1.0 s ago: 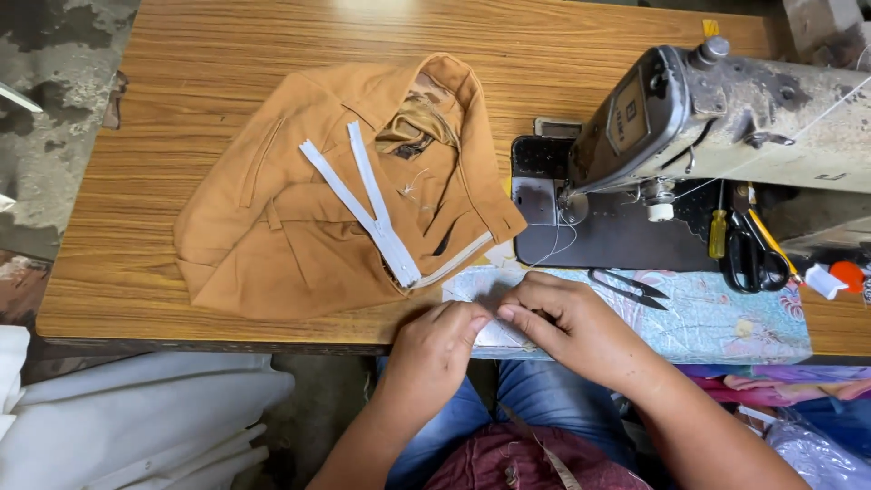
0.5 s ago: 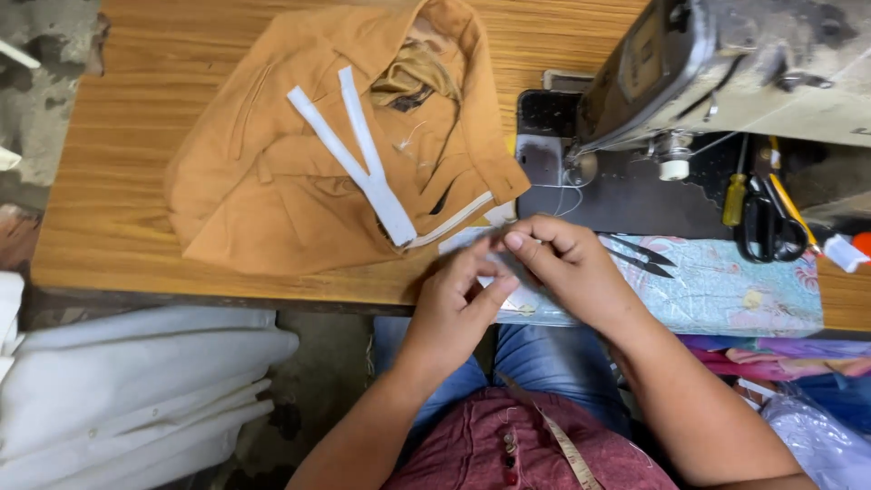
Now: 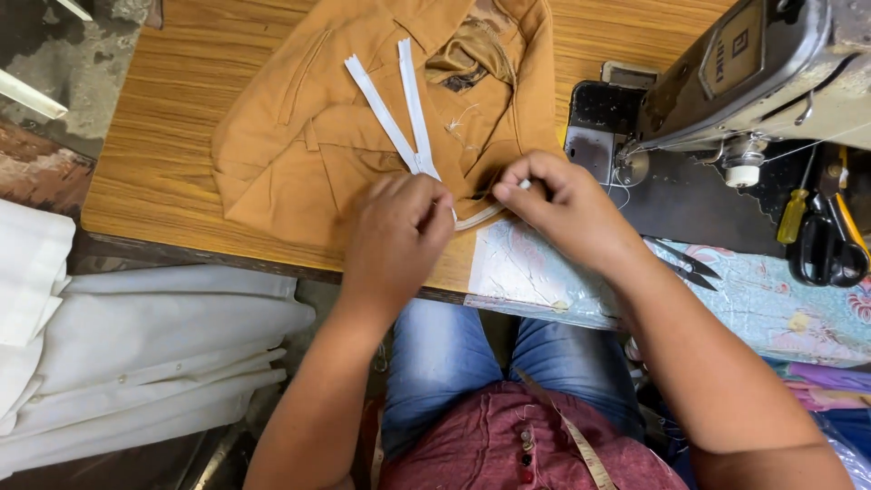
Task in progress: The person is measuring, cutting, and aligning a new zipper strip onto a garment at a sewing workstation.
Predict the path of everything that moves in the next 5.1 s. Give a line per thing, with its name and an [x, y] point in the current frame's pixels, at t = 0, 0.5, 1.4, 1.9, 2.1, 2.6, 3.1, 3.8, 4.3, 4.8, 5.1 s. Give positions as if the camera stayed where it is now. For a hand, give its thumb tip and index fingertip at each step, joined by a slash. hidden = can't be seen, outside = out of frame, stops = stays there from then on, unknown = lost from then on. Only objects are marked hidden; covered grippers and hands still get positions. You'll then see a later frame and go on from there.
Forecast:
left hand: [452, 200]/[446, 208] [420, 179]/[413, 192] [394, 217]/[393, 229] [383, 230]/[377, 239] [374, 220]/[368, 228] [337, 157]/[332, 163] [349, 144]/[340, 146] [338, 113]/[331, 116] [334, 147]/[339, 156] [341, 145]/[348, 155] [346, 147]/[353, 157]
right hand: [500, 193]/[502, 192] [459, 162]/[461, 161] [452, 205]/[447, 202] [444, 221]/[444, 210] [426, 222]/[431, 220] [422, 152]/[422, 145] [403, 119]/[404, 113] [425, 117]/[430, 115] [421, 173]/[416, 171] [423, 189]/[410, 188] [431, 188]/[415, 187]

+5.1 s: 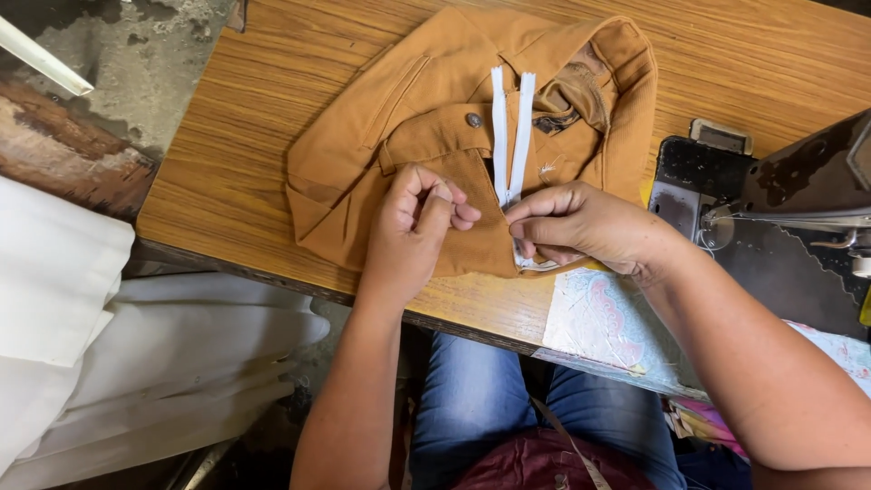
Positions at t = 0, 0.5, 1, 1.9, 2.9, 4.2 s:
left hand: [442, 187]/[449, 199] [441, 187]/[449, 199] [449, 189]/[457, 204] [439, 185]/[450, 199] [482, 14]/[495, 28] outside
right hand: [517, 236]/[498, 232] [517, 227]/[499, 225] [516, 223]/[502, 219] [548, 161]/[515, 205] [643, 71]/[649, 36] [604, 29]/[620, 35]

